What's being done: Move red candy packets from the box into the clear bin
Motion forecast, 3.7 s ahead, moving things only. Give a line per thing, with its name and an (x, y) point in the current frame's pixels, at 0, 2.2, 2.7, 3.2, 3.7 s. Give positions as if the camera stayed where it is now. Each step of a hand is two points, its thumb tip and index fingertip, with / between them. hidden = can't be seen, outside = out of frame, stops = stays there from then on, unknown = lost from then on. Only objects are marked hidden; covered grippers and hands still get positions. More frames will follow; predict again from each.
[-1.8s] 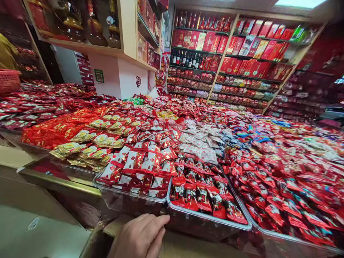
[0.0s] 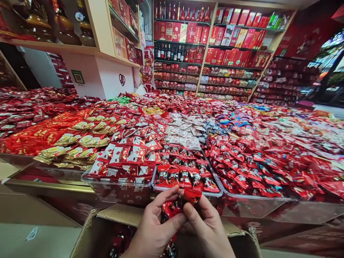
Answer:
handful of red candy packets: (171, 211) (135, 199) (135, 200) stops
red and black candy packet: hidden (153, 193) (166, 205) (187, 153) (181, 157)
left hand: (185, 212)/(180, 189) (150, 194)/(145, 181) unknown
right hand: (186, 203)/(178, 194) (161, 184)/(157, 178) (170, 205)/(171, 205) (190, 148)/(186, 147) (180, 152)/(180, 152)

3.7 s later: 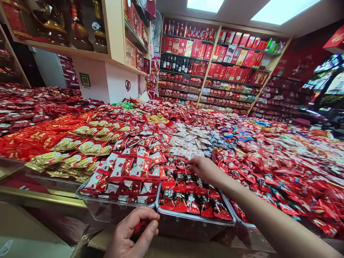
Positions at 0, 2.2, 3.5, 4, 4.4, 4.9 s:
right hand: (187, 166)/(187, 167) (210, 211)/(207, 206) unknown

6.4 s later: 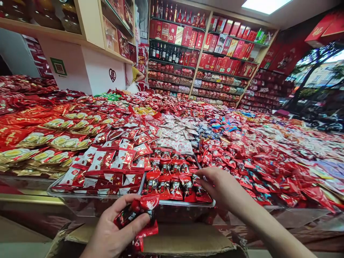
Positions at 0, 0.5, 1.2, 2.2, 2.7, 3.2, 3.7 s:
handful of red candy packets: (139, 216) (139, 216) (138, 218) (142, 228) (117, 225) (115, 231) (142, 240)
red and black candy packet: (198, 184) (199, 183) (203, 190) hidden hidden hidden hidden
red and black candy packet: hidden hidden hidden (164, 221) (174, 176) (152, 190) (148, 189)
left hand: (152, 214)/(144, 203) (149, 212)/(142, 199) (149, 214)/(143, 202) (162, 233)/(158, 215) (132, 212)/(131, 203) (121, 208)/(120, 198) (152, 250)/(158, 220)
right hand: (197, 183)/(192, 180) (197, 173)/(197, 177) (205, 194)/(202, 195) (162, 219)/(167, 224) (177, 176)/(183, 165) (163, 183)/(162, 178) (150, 230)/(150, 225)

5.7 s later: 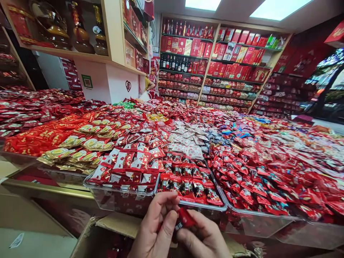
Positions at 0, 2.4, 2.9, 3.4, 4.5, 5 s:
handful of red candy packets: hidden hidden hidden hidden outside (164, 244)

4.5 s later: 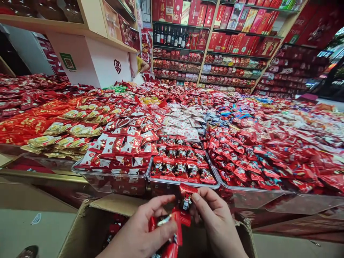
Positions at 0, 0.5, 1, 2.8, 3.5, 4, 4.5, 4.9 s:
handful of red candy packets: (166, 237) (153, 223) (143, 212) (157, 206) (153, 228) (154, 232) hidden hidden
red and black candy packet: hidden hidden hidden hidden (176, 202) (185, 196) (212, 152) (207, 172)

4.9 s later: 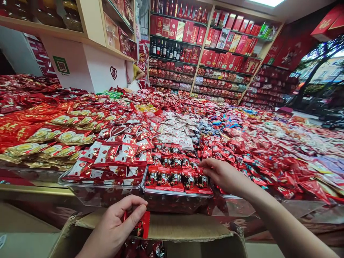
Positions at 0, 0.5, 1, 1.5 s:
red and black candy packet: (138, 225) (139, 216) (171, 204) (195, 150)
left hand: (145, 206)/(147, 209) (142, 202)/(147, 201) (175, 214)/(172, 195) (144, 205)/(146, 195)
right hand: (204, 169)/(199, 169) (204, 182)/(199, 171) (175, 195)/(183, 207) (196, 152)/(195, 150)

